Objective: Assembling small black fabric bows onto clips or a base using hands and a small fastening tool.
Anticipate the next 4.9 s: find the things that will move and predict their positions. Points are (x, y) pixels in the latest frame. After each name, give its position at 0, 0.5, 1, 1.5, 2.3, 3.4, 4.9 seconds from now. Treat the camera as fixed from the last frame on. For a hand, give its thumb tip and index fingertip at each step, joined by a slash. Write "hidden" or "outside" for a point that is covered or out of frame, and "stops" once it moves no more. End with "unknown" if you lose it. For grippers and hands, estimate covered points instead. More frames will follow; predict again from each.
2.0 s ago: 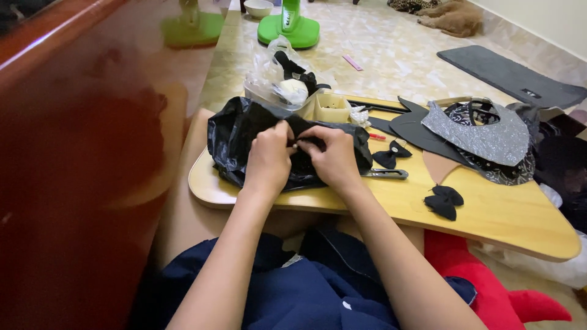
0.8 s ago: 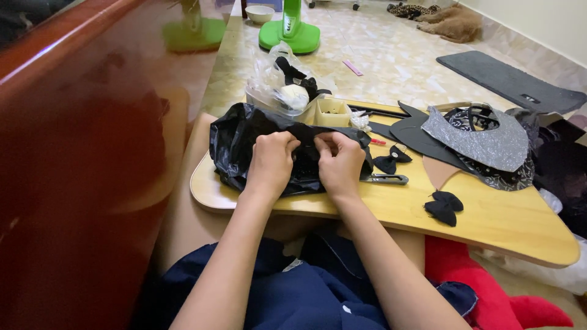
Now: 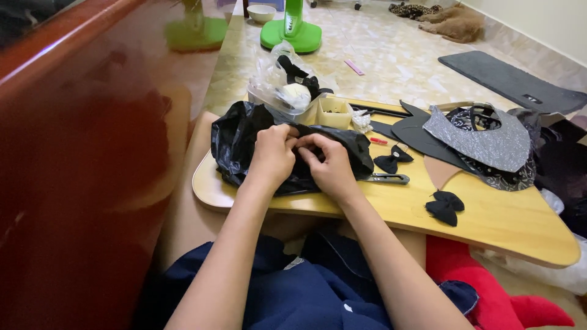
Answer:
black fabric bow with pearl: (298, 138) (299, 139) (303, 144) (304, 146) (296, 142) (306, 144) (306, 147)
left hand: (294, 140)/(297, 135) (287, 140)/(289, 134) (298, 149)/(291, 138) (292, 141)/(296, 136) (289, 133)/(284, 138) (297, 136)/(298, 141) (297, 147)/(292, 141)
right hand: (300, 152)/(296, 145) (308, 146)/(304, 143) (320, 142)/(321, 137) (314, 140)/(311, 144) (305, 142)/(303, 148) (316, 143)/(315, 146) (316, 136)/(315, 143)

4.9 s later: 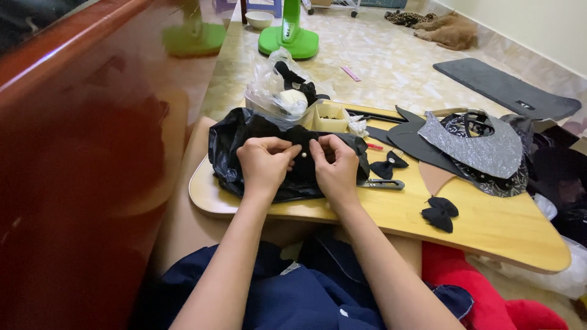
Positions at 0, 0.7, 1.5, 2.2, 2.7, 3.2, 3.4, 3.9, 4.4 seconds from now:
black fabric bow with pearl: (304, 151) (300, 148) (439, 157) (426, 191) stops
black plastic bag of beads: (287, 160) (287, 160) (287, 160) (282, 152) (284, 159) (304, 165) (305, 162) (319, 171) (268, 168)
left hand: (294, 151)/(290, 145) (307, 161)/(297, 141) (303, 158)/(304, 154) (264, 171)/(268, 100) (254, 207)/(240, 115) (303, 153)/(299, 143) (363, 155)/(363, 146) (379, 164)/(390, 160) (451, 167)/(464, 160)
right hand: (313, 140)/(312, 146) (313, 137)/(309, 145) (449, 148)/(448, 149) (327, 163)/(320, 158) (331, 173)/(336, 134) (348, 170)/(368, 136) (354, 179)/(353, 178) (388, 187)/(383, 184) (576, 211)/(575, 204)

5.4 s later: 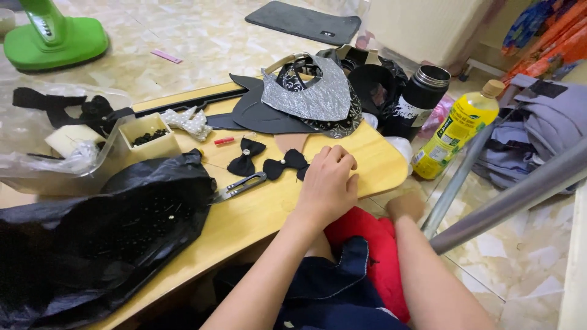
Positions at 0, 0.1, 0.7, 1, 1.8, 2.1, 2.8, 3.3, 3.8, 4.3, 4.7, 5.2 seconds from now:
black fabric bow with thread: hidden hidden (278, 131) (168, 158) (130, 215) (110, 224) (111, 224) (111, 225) (119, 218) outside hidden hidden
wooden lap table: (234, 190) (234, 190) (234, 190) (234, 190) (234, 190) (234, 190) (234, 190) (234, 190) (234, 190) (234, 190) (225, 185) (219, 183)
left hand: (355, 177)/(352, 170) (358, 177)/(355, 171) (264, 112)/(277, 119) (158, 157)/(166, 153) (119, 208)/(127, 203) (94, 216)/(103, 209) (99, 230)/(110, 219) (113, 218)/(110, 220) (108, 213)/(113, 211) outside (39, 199)/(22, 210) (25, 200)/(13, 207)
right hand: (400, 200)/(406, 202) (427, 184)/(429, 186) (285, 149)/(282, 149) (158, 180)/(171, 155) (139, 198)/(144, 201) (170, 173)/(167, 189) (115, 203)/(119, 203) (122, 207)/(123, 214) (139, 187)/(141, 204) (337, 133)/(351, 128) (327, 136)/(358, 137) (341, 126)/(382, 141)

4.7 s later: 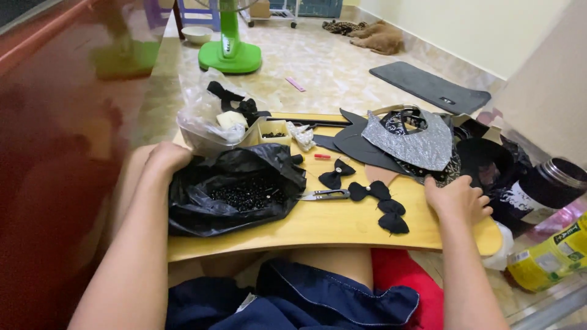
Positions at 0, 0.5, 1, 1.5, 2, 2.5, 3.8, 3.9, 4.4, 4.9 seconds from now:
black fabric bow with thread: hidden hidden hidden hidden hidden hidden (257, 101) (298, 112) (300, 155) (291, 151)
wooden lap table: (321, 190) (318, 186) (319, 186) (325, 180) (327, 184) (327, 190) (329, 183) (328, 182) (335, 182) (335, 182)
left hand: (191, 153)/(176, 158) (185, 150)/(175, 153) (192, 138)/(167, 149) (183, 146)/(165, 148) (181, 145)/(165, 149) (193, 139)/(173, 150) (234, 86)/(240, 93) (290, 104)/(287, 111) (296, 145)/(294, 150) (298, 142)/(301, 143)
right hand: (428, 179)/(460, 190) (445, 174)/(486, 202) (443, 168)/(481, 201) (444, 161)/(470, 190) (440, 168)/(471, 193) (442, 177)/(473, 212) (451, 171)/(470, 202) (451, 172)/(469, 202) (475, 165)/(489, 164) (300, 134)/(304, 130)

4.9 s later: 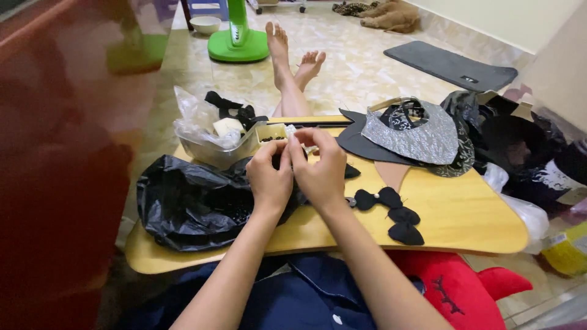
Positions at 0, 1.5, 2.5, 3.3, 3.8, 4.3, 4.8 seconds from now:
black fabric bow with thread: (283, 158) (294, 145) (287, 157) (288, 167) (289, 167) (285, 169) (282, 168)
left hand: (289, 147)/(293, 147) (271, 146)/(266, 148) (286, 163)/(294, 156) (285, 173)/(291, 176) (283, 175)/(292, 177) (281, 170)/(284, 182) (276, 168)/(280, 180)
right hand: (289, 141)/(293, 137) (304, 146)/(311, 140) (297, 150)/(298, 141) (317, 148)/(311, 154) (291, 156)/(294, 158) (330, 143)/(324, 149) (309, 147)/(303, 165)

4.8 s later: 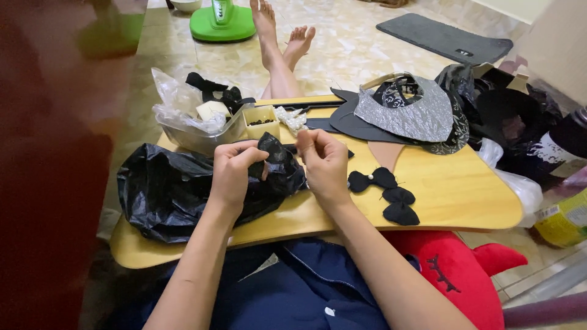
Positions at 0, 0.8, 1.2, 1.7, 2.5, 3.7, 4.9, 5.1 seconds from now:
black fabric bow with thread: (271, 153) (266, 151) (262, 148) (261, 148) (267, 149) (259, 143) (270, 146) (274, 149)
left hand: (265, 153)/(270, 166) (266, 153)/(272, 159) (269, 149)/(269, 159) (263, 147)/(265, 159) (274, 149)/(269, 162) (265, 141)/(269, 160) (274, 145)/(279, 162) (286, 150)/(280, 166)
right hand: (299, 129)/(294, 149) (313, 132)/(306, 138) (277, 146)/(276, 145) (293, 140)/(291, 143) (290, 145)/(290, 149) (280, 140)/(287, 148) (306, 132)/(299, 142) (300, 131)/(310, 122)

